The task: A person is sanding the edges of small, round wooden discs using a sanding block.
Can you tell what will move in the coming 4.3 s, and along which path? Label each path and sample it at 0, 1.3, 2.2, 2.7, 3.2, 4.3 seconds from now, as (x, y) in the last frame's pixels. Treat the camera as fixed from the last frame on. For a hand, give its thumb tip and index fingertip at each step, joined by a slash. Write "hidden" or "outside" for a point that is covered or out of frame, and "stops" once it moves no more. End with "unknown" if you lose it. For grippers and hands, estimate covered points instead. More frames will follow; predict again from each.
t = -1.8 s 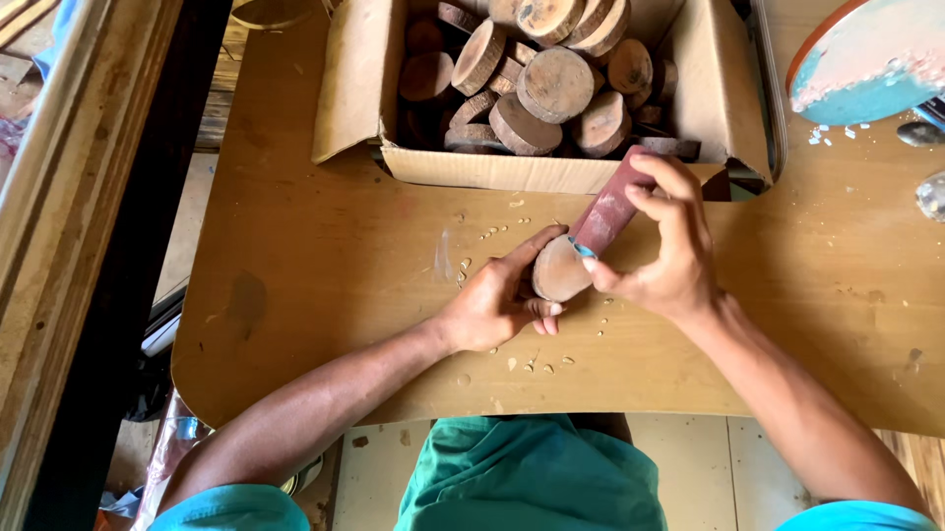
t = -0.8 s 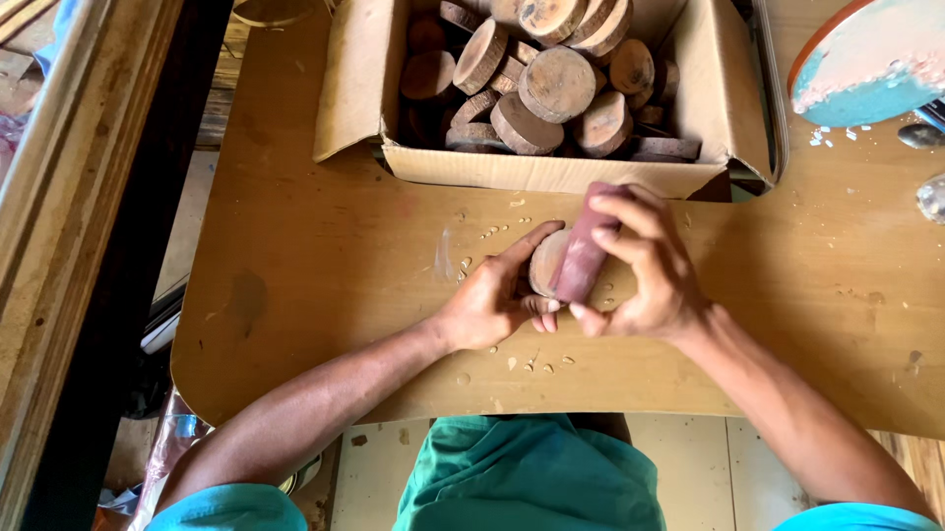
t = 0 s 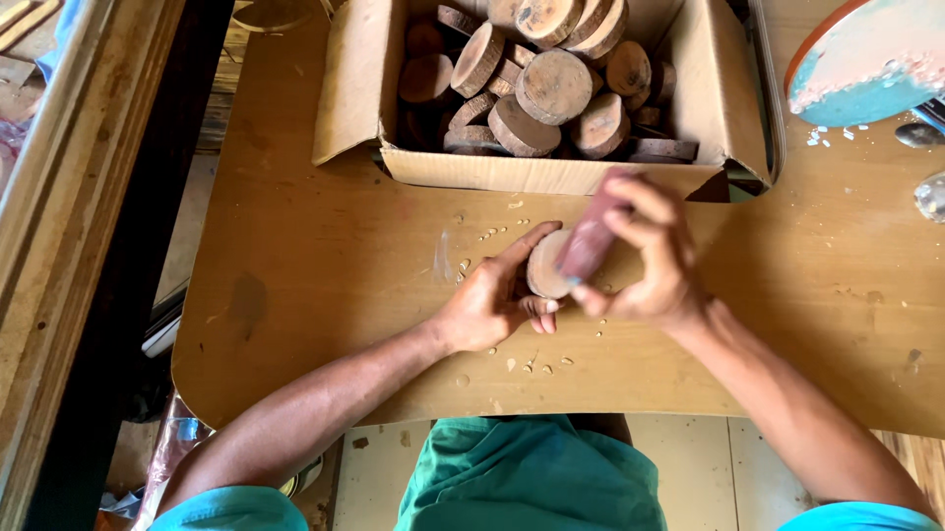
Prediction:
maroon sanding block: (594, 229) (591, 231) (582, 251) (577, 238) (598, 212) (576, 249)
right hand: (572, 287)/(606, 215) (570, 292)/(603, 212) (560, 315)/(586, 239) (554, 301)/(586, 221) (570, 261)/(613, 193) (552, 312)/(580, 234)

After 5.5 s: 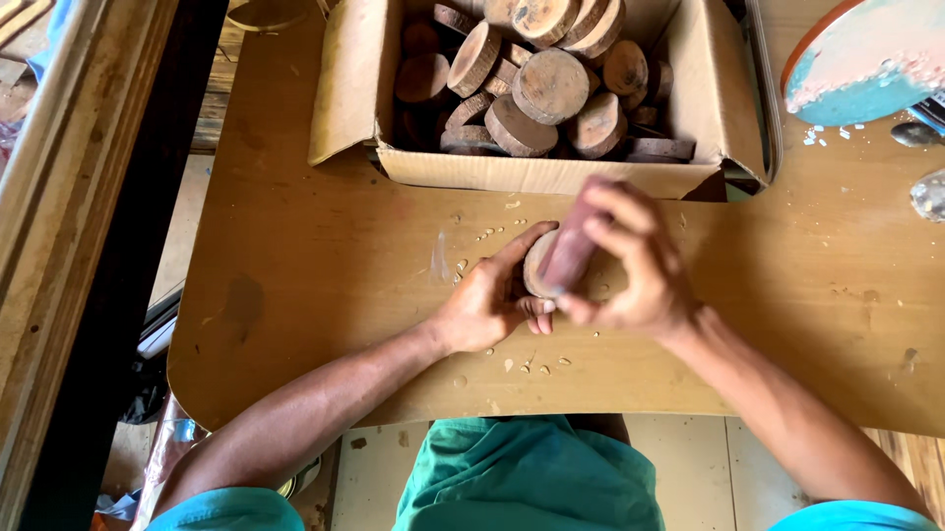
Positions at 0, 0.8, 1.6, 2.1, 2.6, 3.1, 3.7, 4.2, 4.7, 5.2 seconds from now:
maroon sanding block: (576, 239) (605, 222) (618, 207) (603, 221) (601, 235) (593, 236) (579, 238) (597, 223) (589, 248) (573, 271)
right hand: (552, 293)/(584, 221) (580, 280)/(615, 207) (594, 258)/(633, 190) (580, 278)/(618, 204) (585, 294)/(610, 216) (574, 290)/(603, 216) (561, 301)/(585, 223) (577, 280)/(608, 206) (579, 312)/(594, 233) (565, 340)/(580, 261)

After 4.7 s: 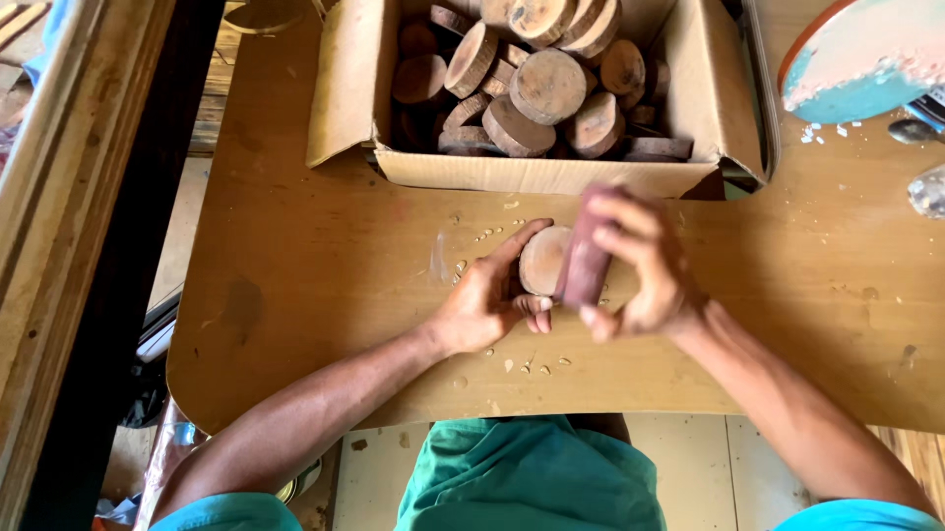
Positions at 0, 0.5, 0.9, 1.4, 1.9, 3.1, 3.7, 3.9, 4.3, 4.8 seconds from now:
maroon sanding block: (588, 248) (573, 270) (569, 278) (592, 253) (604, 226) (599, 213) (577, 235) (572, 241) (579, 235) (618, 205)
left hand: (548, 304)/(548, 227) (549, 304)/(548, 224) (545, 309)/(556, 232) (548, 312)/(563, 240) (545, 304)/(556, 232) (547, 303)/(556, 230) (553, 311)/(565, 235) (555, 309)/(564, 234) (549, 310)/(558, 235) (548, 299)/(546, 212)
right hand: (578, 312)/(593, 233) (565, 340)/(578, 261) (568, 354)/(569, 268) (581, 319)/(594, 240) (587, 285)/(615, 213) (573, 257)/(615, 199) (551, 294)/(589, 217) (545, 299)/(580, 226) (553, 295)/(592, 222) (591, 255)/(633, 184)

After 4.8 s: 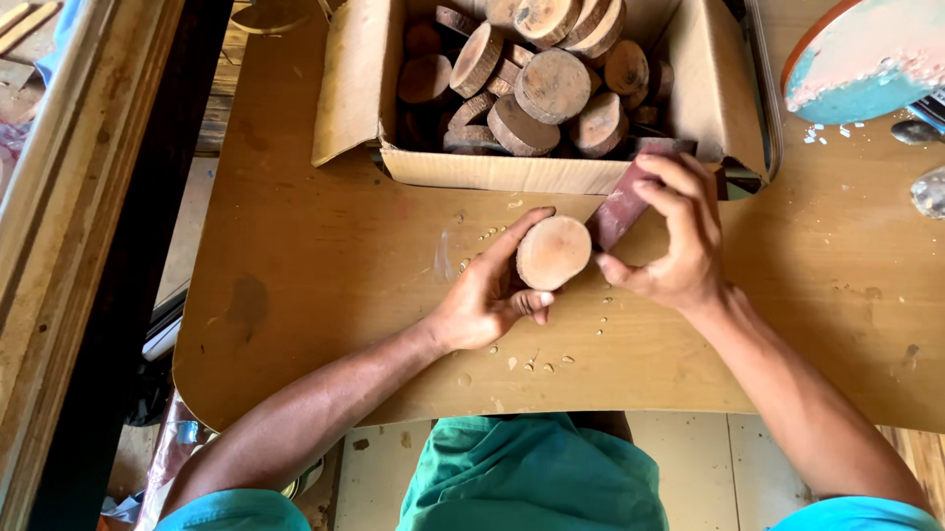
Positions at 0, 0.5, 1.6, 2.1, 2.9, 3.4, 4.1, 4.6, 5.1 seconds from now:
maroon sanding block: (622, 204) (577, 251) (598, 263) stops
small pale wooden disc: (554, 252) (556, 243) (715, 192) (738, 206) (724, 218) (726, 209) stops
rough brown wooden disc: (552, 87) (552, 87) (552, 87) (552, 87) (552, 87) (552, 87) (552, 87) (561, 84) (565, 225)
left hand: (552, 296)/(550, 209) (560, 290)/(540, 196) (570, 304)/(564, 227) (562, 296)/(559, 238) (568, 295)/(563, 242) (559, 270)/(563, 236) (563, 142)/(513, 48) (578, 128)/(538, 55) (566, 271)/(559, 182)
right hand: (595, 252)/(636, 182) (549, 307)/(594, 209) (684, 228)/(744, 161) (711, 242)/(768, 187) (696, 253)/(751, 198) (586, 317)/(623, 192) (574, 319)/(597, 204) stops

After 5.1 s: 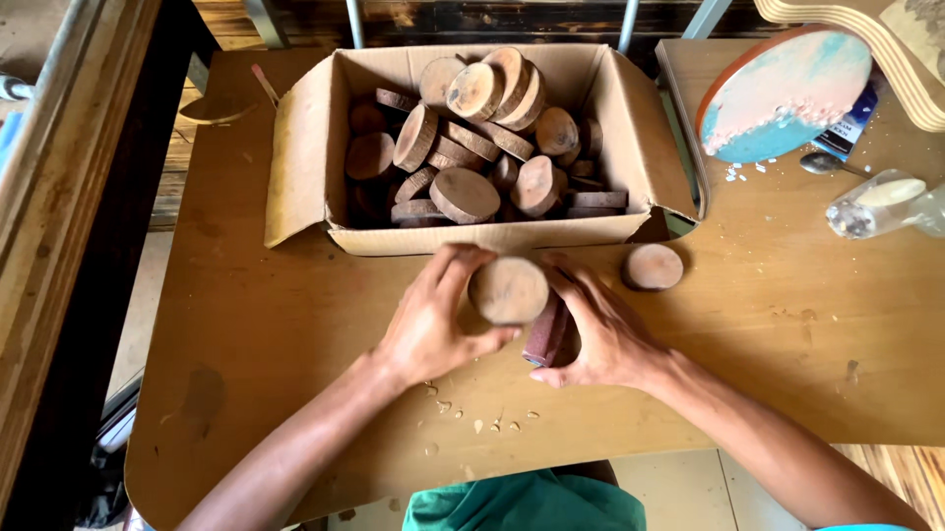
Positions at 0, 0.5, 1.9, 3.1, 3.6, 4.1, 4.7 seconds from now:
maroon sanding block: (549, 322) (556, 316) (543, 286) (525, 312) (522, 307) (539, 287) (548, 278)
rough brown wooden disc: (508, 291) (507, 311) (507, 306) (513, 312) stops
left hand: (512, 338)/(495, 255) (511, 352)/(496, 274) (516, 346)/(507, 267) (526, 355)/(522, 275) (520, 348)/(520, 273) (518, 352)/(522, 278) (526, 358)/(528, 282)
right hand: (528, 379)/(539, 270) (534, 372)/(556, 261) (511, 328)/(542, 257) (491, 379)/(522, 297) (496, 354)/(520, 292) (511, 328)/(542, 271) (523, 317)/(552, 265)

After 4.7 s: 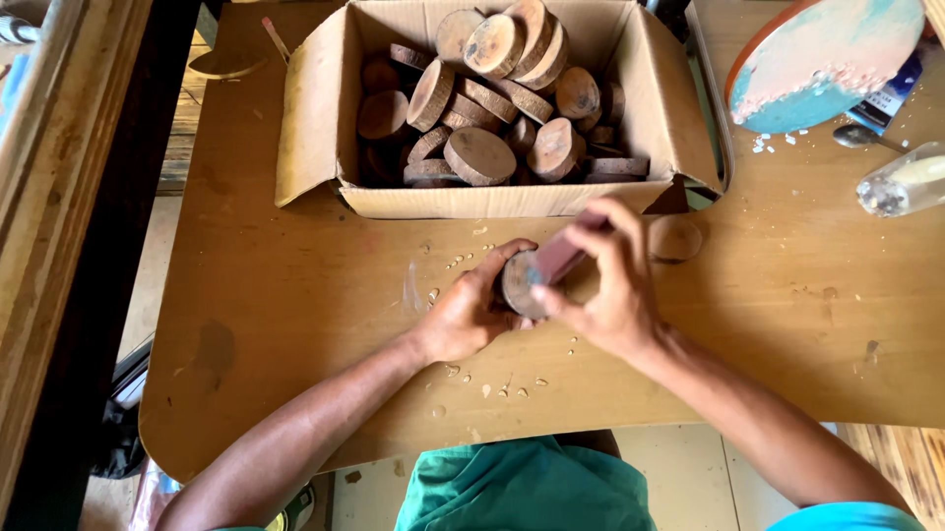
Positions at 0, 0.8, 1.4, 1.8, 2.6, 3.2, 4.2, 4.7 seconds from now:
maroon sanding block: (564, 248) (564, 240) (539, 275) (550, 274) (549, 285) (545, 271) (561, 244) (540, 267)
left hand: (539, 327)/(544, 249) (534, 323)/(541, 245) (525, 318)/(539, 244) (534, 320)/(544, 244) (519, 317)/(529, 247) (530, 318)/(540, 240) (530, 325)/(542, 249) (536, 322)/(555, 244)
right hand: (537, 286)/(570, 232) (535, 280)/(572, 220) (512, 330)/(535, 265) (526, 326)/(534, 261) (527, 345)/(556, 278) (519, 320)/(553, 262) (533, 294)/(579, 240) (511, 321)/(554, 265)

